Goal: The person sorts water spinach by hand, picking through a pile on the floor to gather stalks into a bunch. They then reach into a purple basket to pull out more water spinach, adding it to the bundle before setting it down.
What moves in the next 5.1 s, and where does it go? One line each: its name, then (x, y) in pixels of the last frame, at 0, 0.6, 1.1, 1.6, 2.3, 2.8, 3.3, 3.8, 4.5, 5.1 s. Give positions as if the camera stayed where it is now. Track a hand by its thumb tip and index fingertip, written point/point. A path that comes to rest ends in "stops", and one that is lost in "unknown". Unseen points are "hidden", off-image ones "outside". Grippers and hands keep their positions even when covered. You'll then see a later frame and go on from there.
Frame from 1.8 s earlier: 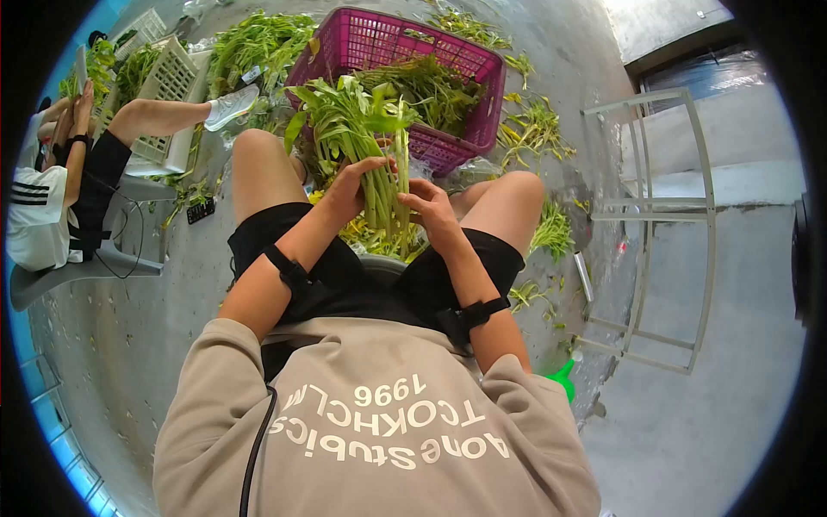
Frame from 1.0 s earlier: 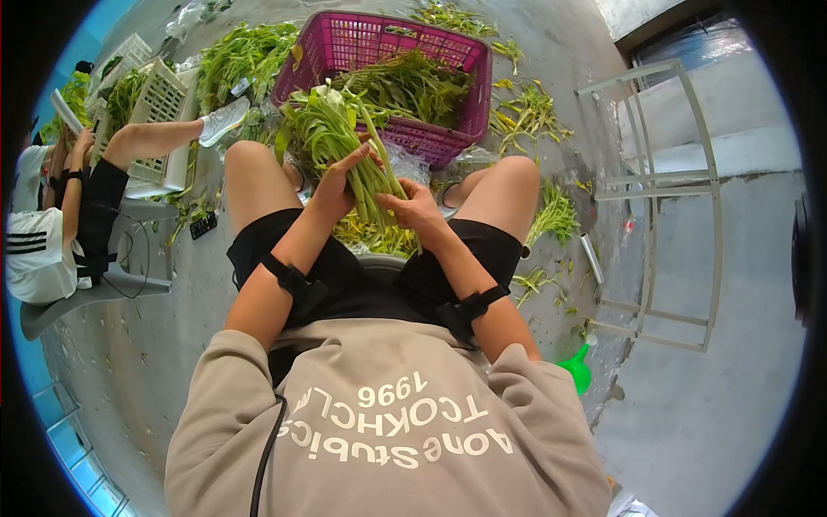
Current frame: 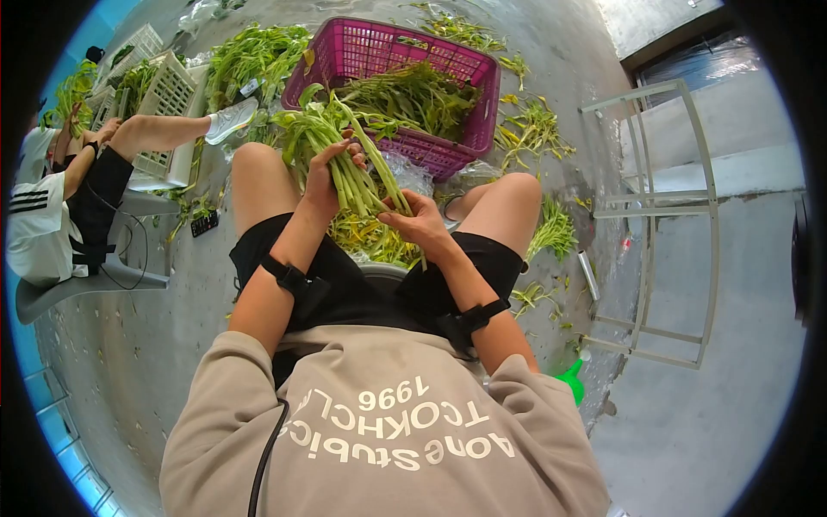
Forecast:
bunch of water spinach: (333, 150) (333, 146) (330, 145) (326, 147) (336, 153) (332, 153) (331, 145) (304, 148) (319, 149) (316, 155)
few water spinach stalks: (382, 165) (384, 163) (386, 166) (386, 166) (396, 171) (398, 170) (395, 147) (415, 155) (381, 170) (382, 172)
left hand: (345, 141)/(352, 133) (346, 144)/(351, 135) (351, 145)/(354, 135) (349, 146)/(350, 137) (358, 152)/(359, 144) (350, 145)/(352, 137) (363, 147)/(366, 139) (327, 142)/(330, 126) (344, 148)/(345, 137) (342, 151)/(344, 146)
right hand: (381, 215)/(383, 205) (387, 205)/(384, 201) (384, 207)/(384, 205) (392, 204)/(385, 209) (392, 201)/(390, 207) (401, 199)/(393, 202) (381, 182)/(384, 186) (403, 189)/(403, 190) (381, 205)/(378, 208) (378, 208)/(375, 208)

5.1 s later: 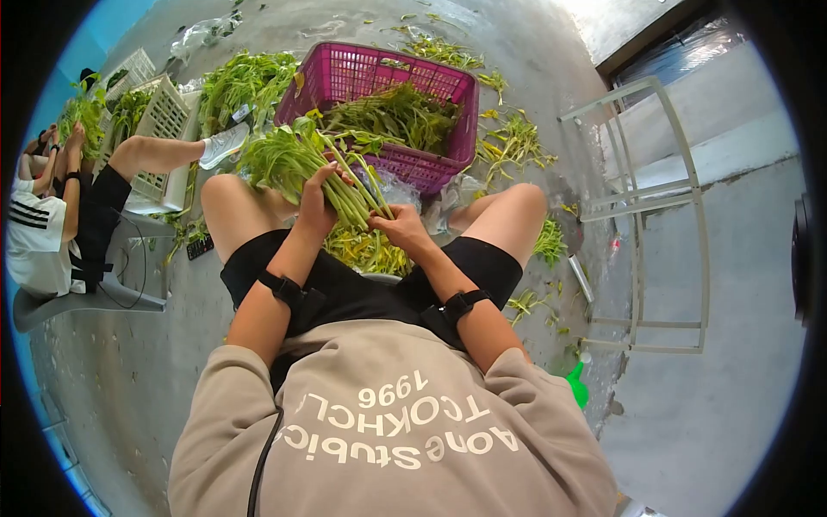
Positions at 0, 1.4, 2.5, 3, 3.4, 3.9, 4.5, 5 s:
bunch of water spinach: (310, 168) (309, 170) (305, 163) (338, 152) (335, 158) (346, 164) (357, 167) (281, 97)
few water spinach stalks: (372, 184) (402, 166) (370, 177) (393, 169) (385, 157) (386, 161) hidden hidden
left hand: (334, 164)/(335, 160) (335, 171)/(338, 166) (329, 164)/(332, 168) (388, 180)/(375, 159) (365, 181)/(362, 181) (370, 187)/(373, 184) (373, 207)/(379, 197) (294, 113)/(297, 100)
right hand: (370, 217)/(366, 218) (393, 189)/(394, 201) (369, 209)/(364, 213) (383, 192)/(369, 189) (386, 180)/(371, 185) (381, 183)/(370, 180) (366, 183)/(356, 183) (421, 136)/(417, 141)

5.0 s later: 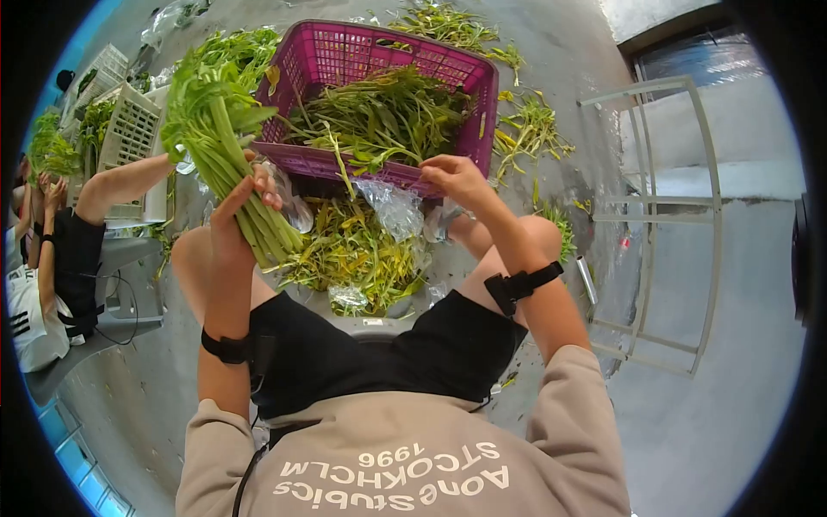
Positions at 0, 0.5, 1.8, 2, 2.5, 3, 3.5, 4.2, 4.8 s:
bunch of water spinach: (226, 158) (249, 140) (249, 145) (248, 142) (243, 138) (234, 133) (231, 136) (234, 150) (343, 196)
single water spinach stalk: (394, 154) (395, 165) (411, 92) (404, 81) (364, 87) hidden hidden hidden hidden
handful of water spinach: hidden hidden hidden hidden (386, 91) (369, 88) (363, 91) (404, 29) hidden
left hand: (246, 181)/(250, 152) (269, 153)/(271, 142) (263, 151)/(270, 145) (264, 150)/(270, 145) (258, 147)/(266, 144) (246, 144)/(253, 149) (243, 144)/(250, 149) (257, 152)/(264, 147) (349, 231)/(356, 215)
right hand: (425, 167)/(419, 167) (415, 167)/(412, 157) (440, 73)/(437, 76) (445, 67)/(442, 69) (395, 81)/(391, 93) (374, 94)/(367, 73) (368, 103)/(367, 90) outside (353, 277)/(348, 266)

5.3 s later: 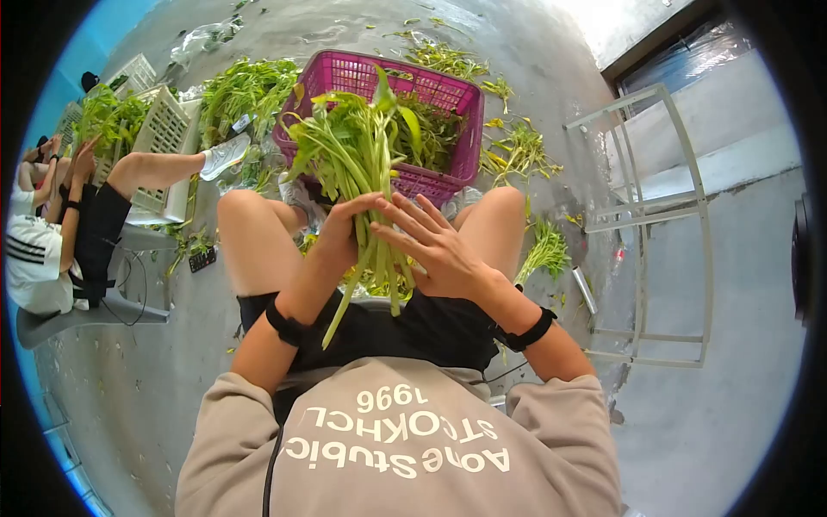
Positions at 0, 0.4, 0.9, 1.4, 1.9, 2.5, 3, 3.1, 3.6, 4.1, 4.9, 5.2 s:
bunch of water spinach: (359, 174) (334, 170) (339, 181) (278, 106) (296, 147) (351, 163) (368, 167) (370, 168) (392, 193) (348, 188) (330, 187) (338, 186)
left hand: (369, 190)/(389, 192) (374, 198)/(368, 184) (365, 198)/(374, 191) (343, 130)/(329, 108) (324, 151)/(332, 138) (387, 203)/(383, 189) (392, 213)/(387, 198) (394, 212)/(389, 202) (411, 250)/(405, 230) (383, 214)/(379, 203) (364, 196)/(360, 191) (368, 204)/(373, 202)
right hand: (409, 261)/(376, 224) (382, 235)/(389, 219) (386, 234)/(390, 235) (366, 251)/(358, 241) (377, 253)/(368, 254) (373, 241)/(383, 201) (382, 235)/(389, 218) (384, 233)/(393, 217) (418, 207)/(429, 199) (400, 214)/(391, 211) (372, 244)/(374, 220) (380, 234)/(379, 217)

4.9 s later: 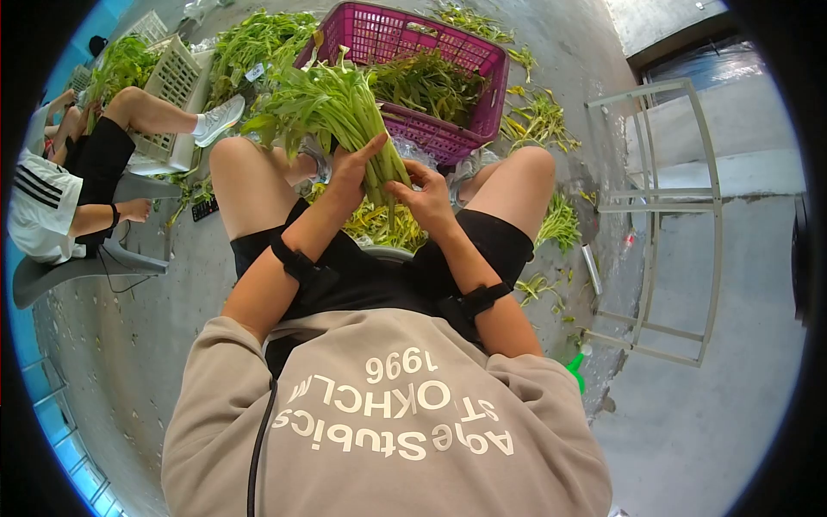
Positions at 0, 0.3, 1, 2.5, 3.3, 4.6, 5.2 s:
bunch of water spinach: (346, 124) (355, 124) (352, 129) (345, 130) (389, 140) (356, 119) (426, 128)
left hand: (381, 135)/(378, 132) (385, 144)/(391, 144) (373, 134)/(378, 134) (385, 145)/(380, 144) (402, 173)/(408, 157) (386, 149)/(386, 137) (419, 187)/(414, 134)
right hand: (386, 186)/(390, 162) (395, 175)/(396, 159) (399, 177)/(398, 166) (484, 150)/(479, 142) (411, 159)/(405, 148) (404, 160)/(408, 148) (410, 162)/(412, 143)

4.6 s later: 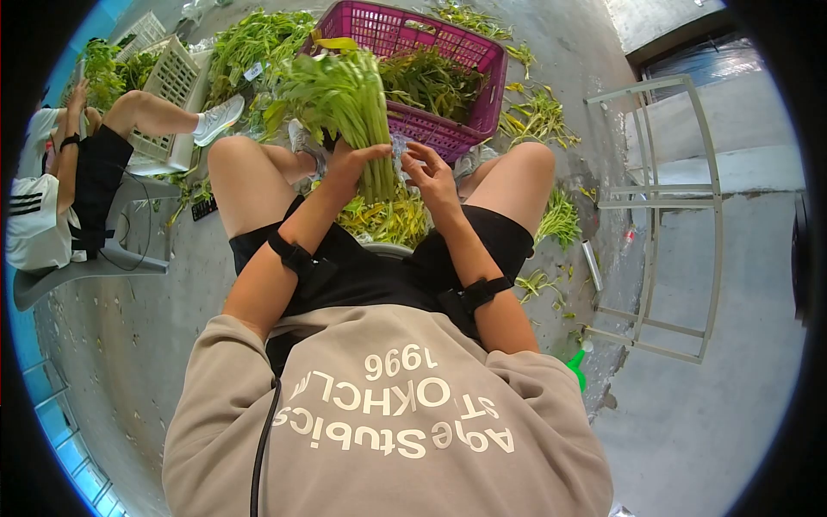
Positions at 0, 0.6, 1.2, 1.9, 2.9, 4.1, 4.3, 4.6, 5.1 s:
bunch of water spinach: (355, 116) (425, 125) (426, 129) (467, 135) (475, 140) (469, 137) (477, 128) (477, 135) (444, 136)
left hand: (386, 146)/(385, 135) (419, 184)/(414, 131) (425, 198)/(425, 147) (417, 153)/(413, 148) (423, 166)/(423, 172) (402, 165)/(409, 175) (394, 171)/(396, 179) (397, 177)/(396, 164) (416, 181)/(417, 172)
right hand: (404, 157)/(407, 145) (410, 159)/(411, 140) (410, 167)/(404, 154) (450, 149)/(445, 142) (456, 146)/(459, 137) (441, 150)/(450, 139) (444, 148)/(456, 137) (457, 148)/(470, 138) (421, 160)/(429, 147)

